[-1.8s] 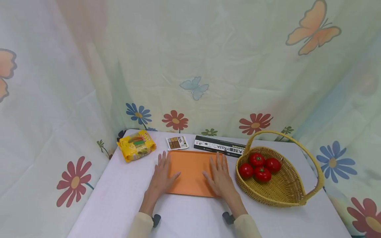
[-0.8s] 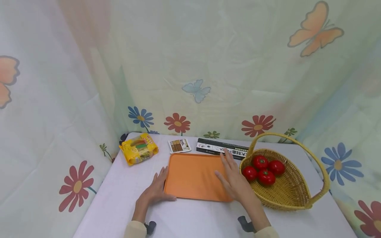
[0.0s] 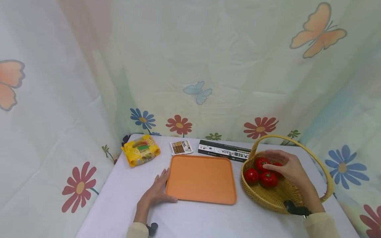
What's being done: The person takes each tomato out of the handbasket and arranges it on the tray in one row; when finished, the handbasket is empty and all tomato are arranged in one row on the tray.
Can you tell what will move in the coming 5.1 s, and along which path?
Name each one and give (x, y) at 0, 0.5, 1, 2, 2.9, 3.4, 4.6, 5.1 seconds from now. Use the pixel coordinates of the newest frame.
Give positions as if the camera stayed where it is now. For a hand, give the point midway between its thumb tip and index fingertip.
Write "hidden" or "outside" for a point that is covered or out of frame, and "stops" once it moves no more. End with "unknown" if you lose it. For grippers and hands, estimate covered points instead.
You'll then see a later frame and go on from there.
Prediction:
red tomato: (263, 164) (263, 164) (262, 165) (262, 165) (262, 162) (255, 163) (208, 164) (190, 168)
right hand: (272, 158) (272, 160) (271, 160) (268, 165) (268, 161) (262, 161) (216, 162) (197, 166)

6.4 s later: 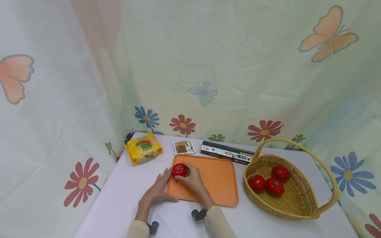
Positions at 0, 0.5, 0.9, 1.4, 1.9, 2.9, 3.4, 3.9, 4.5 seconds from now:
right hand: (186, 168) (188, 167) (199, 164) (246, 166) (265, 167) (263, 177) (263, 180) (263, 179) (264, 177)

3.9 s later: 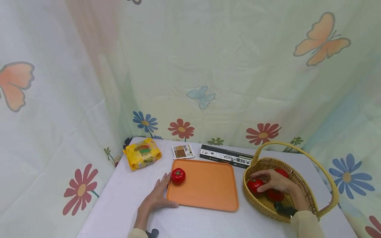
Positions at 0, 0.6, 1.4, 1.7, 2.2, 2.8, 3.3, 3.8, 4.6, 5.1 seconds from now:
red tomato: (256, 186) (258, 184) (253, 176) (246, 172) (230, 169) (210, 172) (197, 174) (194, 175) stops
right hand: (263, 183) (264, 180) (261, 173) (253, 169) (237, 167) (216, 170) (203, 173) (200, 173) (199, 176) (198, 177)

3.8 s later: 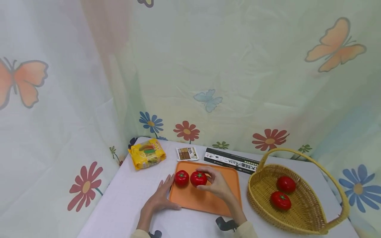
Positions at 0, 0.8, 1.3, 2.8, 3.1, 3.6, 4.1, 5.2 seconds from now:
right hand: (204, 176) (203, 180) (202, 180) (205, 175) (214, 168) (238, 164) (261, 164) (281, 166)

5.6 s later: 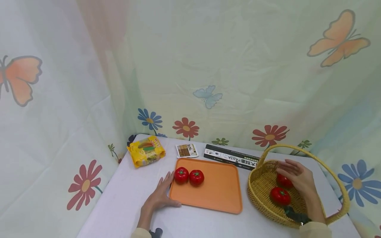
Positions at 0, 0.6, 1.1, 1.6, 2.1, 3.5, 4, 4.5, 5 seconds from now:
red tomato: (285, 180) (285, 179) (281, 182) (281, 182) (281, 180) (262, 176) (248, 177) (237, 178) (226, 179)
right hand: (289, 165) (290, 172) (288, 176) (286, 178) (287, 175) (268, 173) (253, 175) (242, 176) (230, 175)

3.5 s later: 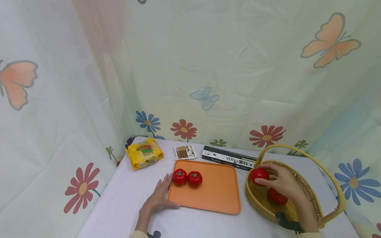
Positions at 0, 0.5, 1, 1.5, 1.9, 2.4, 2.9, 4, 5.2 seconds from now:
red tomato: (260, 177) (245, 177) (234, 178) (223, 179) (219, 179) (217, 179) (215, 180) (212, 181) (209, 180)
right hand: (265, 174) (250, 175) (239, 176) (228, 176) (224, 175) (222, 177) (220, 177) (216, 181) (213, 180)

